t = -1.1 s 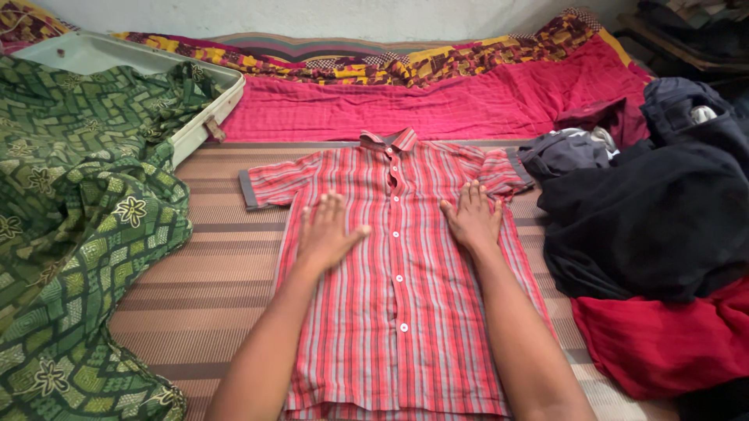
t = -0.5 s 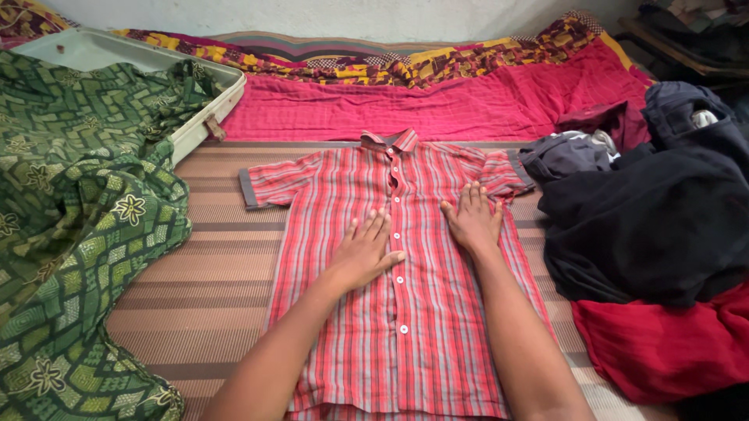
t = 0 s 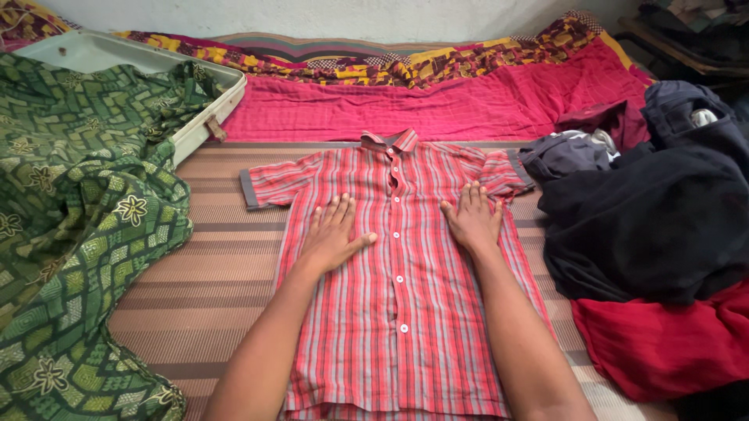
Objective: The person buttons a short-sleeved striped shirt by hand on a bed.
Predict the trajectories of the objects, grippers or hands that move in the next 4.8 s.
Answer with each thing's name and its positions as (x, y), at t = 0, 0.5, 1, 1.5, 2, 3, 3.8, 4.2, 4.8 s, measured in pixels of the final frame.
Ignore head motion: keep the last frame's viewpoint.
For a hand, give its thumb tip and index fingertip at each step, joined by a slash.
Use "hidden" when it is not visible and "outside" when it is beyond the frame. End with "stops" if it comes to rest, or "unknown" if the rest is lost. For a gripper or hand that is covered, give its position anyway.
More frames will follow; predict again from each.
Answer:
left hand: (376, 236)/(349, 197) (375, 237)/(349, 198) (376, 237)/(349, 198) (375, 236)/(350, 198) (375, 237)/(349, 199) (376, 236)/(350, 199) (340, 259)/(306, 216) (362, 292)/(348, 240) (354, 266)/(327, 215)
right hand: (442, 202)/(470, 183) (386, 229)/(401, 193) (452, 200)/(487, 179) (401, 224)/(413, 191) (435, 202)/(467, 178) (428, 208)/(460, 183) (459, 236)/(491, 201) (404, 268)/(418, 224) (436, 242)/(462, 201)

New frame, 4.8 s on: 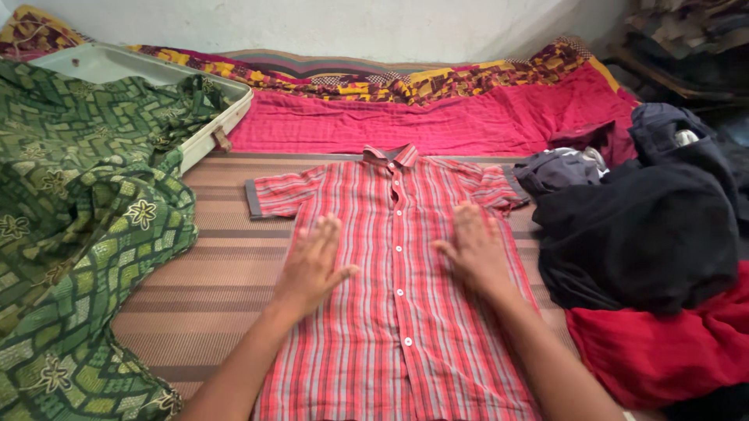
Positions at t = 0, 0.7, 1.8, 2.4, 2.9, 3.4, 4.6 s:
left hand: (357, 270)/(332, 220) (342, 260)/(310, 217) (365, 288)/(347, 240) (364, 287)/(346, 239) (361, 278)/(336, 232) stops
right hand: (437, 249)/(462, 210) (460, 240)/(490, 212) (442, 248)/(452, 212) (455, 248)/(471, 216) (412, 275)/(417, 233) (469, 240)/(498, 209) (459, 236)/(487, 208)

